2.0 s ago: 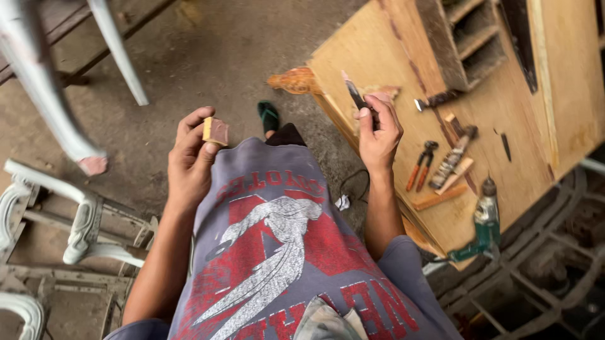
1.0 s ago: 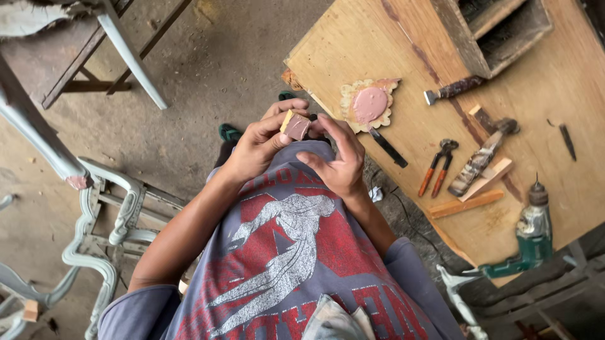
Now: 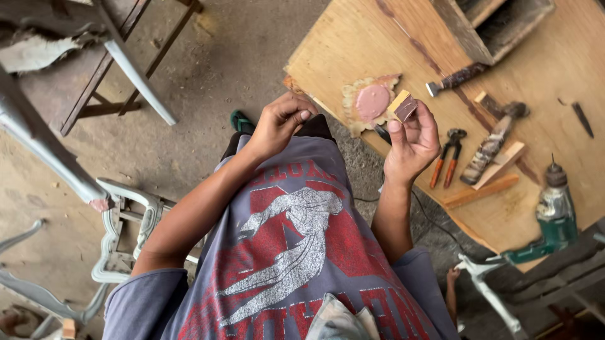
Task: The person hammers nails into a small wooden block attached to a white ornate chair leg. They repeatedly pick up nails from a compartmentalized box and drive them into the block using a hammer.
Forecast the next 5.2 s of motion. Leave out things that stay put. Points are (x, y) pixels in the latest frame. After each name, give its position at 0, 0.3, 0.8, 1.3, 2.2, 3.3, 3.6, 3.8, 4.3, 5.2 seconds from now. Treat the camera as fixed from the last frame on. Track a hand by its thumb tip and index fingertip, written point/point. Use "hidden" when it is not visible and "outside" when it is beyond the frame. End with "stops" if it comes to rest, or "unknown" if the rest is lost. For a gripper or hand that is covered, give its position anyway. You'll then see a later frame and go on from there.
small wooden block: (403, 106) (437, 122) (444, 126) (450, 121) (449, 122) (448, 119) (446, 120) (445, 120) (439, 117) (289, 164)
left hand: (308, 113)/(312, 113) (337, 96)/(341, 93) (332, 79)/(340, 77) (339, 72)/(342, 72) (334, 76)/(338, 72) (337, 65)/(341, 66) (336, 69)/(340, 72) (332, 68)/(338, 68) (326, 69)/(331, 73) (290, 178)/(275, 155)
right hand: (393, 123)/(417, 102) (424, 133)/(447, 120) (433, 135)/(452, 124) (438, 133)/(457, 120) (437, 134)/(456, 121) (436, 133)/(456, 118) (435, 133)/(454, 118) (434, 133)/(454, 118) (429, 131)/(450, 115) (300, 176)/(291, 144)

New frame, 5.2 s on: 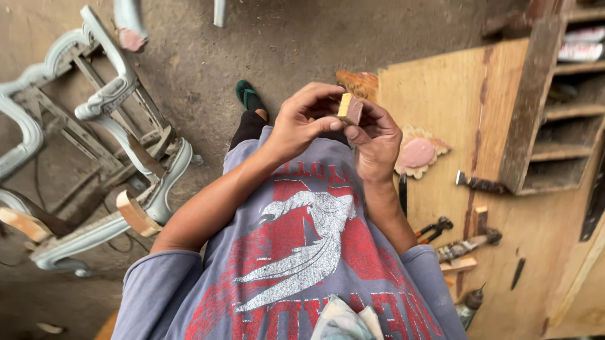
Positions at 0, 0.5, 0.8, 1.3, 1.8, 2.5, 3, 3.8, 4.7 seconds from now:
small wooden block: (350, 109) (120, 85) (113, 67) (112, 43) (112, 43) (170, 30) (180, 34) (206, 47) (201, 42)
left hand: (339, 122)/(341, 94) (141, 94)/(119, 91) (130, 74)/(100, 67) (96, 53)/(73, 43) (143, 30)/(149, 20) (164, 27)/(175, 17) (171, 30)/(191, 22) (194, 46)/(207, 23) (194, 45)/(207, 24)
right hand: (348, 127)/(359, 97) (234, 124)/(240, 89) (225, 115)/(229, 84) (228, 83)/(229, 67) (163, 49)/(152, 16) (185, 49)/(164, 23) (188, 51)/(173, 25) (211, 61)/(210, 21) (212, 63)/(211, 28)

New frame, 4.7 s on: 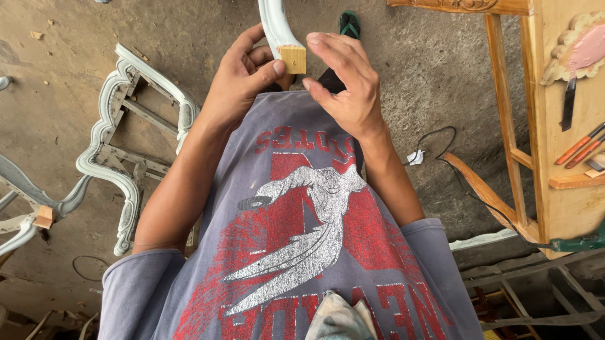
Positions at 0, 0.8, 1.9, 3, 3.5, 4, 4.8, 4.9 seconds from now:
small wooden block: (293, 59) (290, 58) (348, 139) stops
left hand: (282, 65)/(274, 24) (282, 61)/(274, 18) (332, 187)/(328, 186) outside outside outside outside outside
right hand: (307, 80)/(315, 39) (303, 71)/(304, 39) (465, 125)/(471, 109) (570, 156)/outside (568, 153)/(603, 170) (565, 154)/(599, 170) (563, 154)/(596, 169) (561, 154)/(593, 170)

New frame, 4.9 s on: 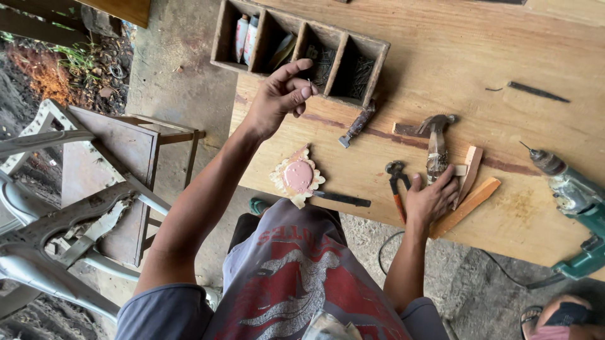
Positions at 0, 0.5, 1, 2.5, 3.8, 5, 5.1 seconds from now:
claw hammer with wrapped handle: (437, 151) (437, 151) (437, 151) (498, 140) (117, 318) (139, 337) (136, 332)
small metal nail: (310, 84) hidden hidden hidden hidden (124, 323) (122, 311)
left hand: (308, 91)/(310, 66) (314, 61)/(318, 47) (323, 53)/(313, 64) (229, 146)/(239, 139) (122, 330)/(113, 331) (121, 331)/(105, 331) (112, 332)/(104, 321)
right hand: (415, 177)/(454, 167) (414, 175)/(455, 166) (415, 173)/(456, 165) (474, 162)/(488, 154) outside/(140, 328) outside/(148, 332) outside/(149, 329)

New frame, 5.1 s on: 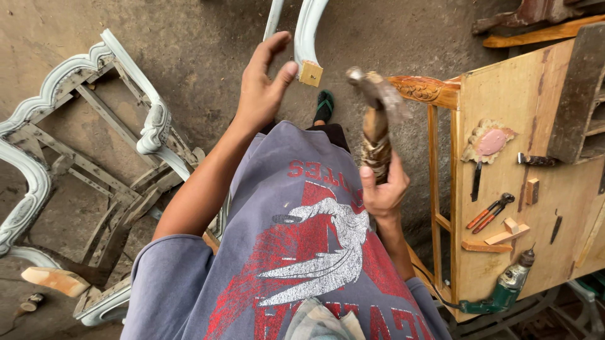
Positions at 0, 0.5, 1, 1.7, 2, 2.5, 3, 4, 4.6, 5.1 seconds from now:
small wooden block: (310, 74) (310, 74) (310, 74) (352, 93) (347, 90) (345, 93) (344, 91) (361, 75) stops
claw hammer with wrapped handle: (376, 130) (395, 131) (416, 125) (445, 123) (435, 116) (420, 112) (430, 121) (428, 154) (412, 156) (406, 143)
left hand: (299, 70)/(288, 37) (296, 12)/(344, 15) (313, 55)/(317, 25) (363, 108)/(371, 75) (360, 96)/(363, 69) (361, 94)/(363, 70) (360, 96)/(361, 69) (339, 59)/(344, 31) (356, 12)/(387, 11) (360, 4)/(391, 0)
right hand: (365, 165)/(380, 141) (386, 165)/(397, 146) (407, 160)/(410, 144) (431, 155)/(428, 143) (425, 146)/(420, 139) (414, 139)/(407, 134) (414, 155)/(417, 142) (407, 188)/(423, 164) (394, 193)/(416, 169) (389, 186)/(417, 162)

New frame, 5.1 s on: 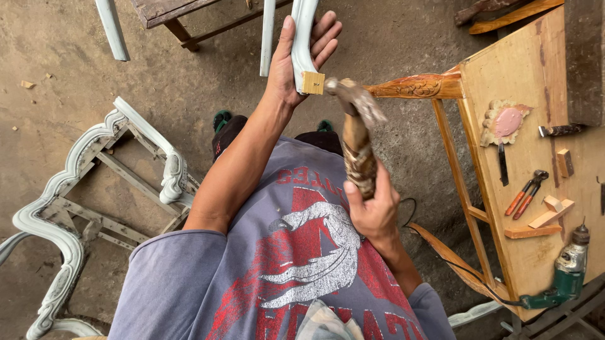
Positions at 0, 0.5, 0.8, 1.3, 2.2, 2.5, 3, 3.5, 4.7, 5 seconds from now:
claw hammer with wrapped handle: (357, 140) (394, 149) (390, 133) (389, 102) (343, 144) (335, 139) (343, 149) (339, 147) (337, 146) (351, 154)
left hand: (285, 20)/(318, 11) (286, 14)/outside (289, 6)/(320, 1) outside/(321, 1) (285, 26)/(314, 13) (285, 26)/(310, 11) (286, 32)/(312, 18) stops
right hand: (349, 186)/(374, 157) (358, 189)/(386, 170) (360, 158)/(372, 151) (366, 129)/(376, 125) (335, 184)/(352, 164) (329, 185)/(347, 170) (328, 179)/(347, 167) (327, 176)/(344, 165) (327, 179)/(346, 167) (337, 191)/(350, 177)

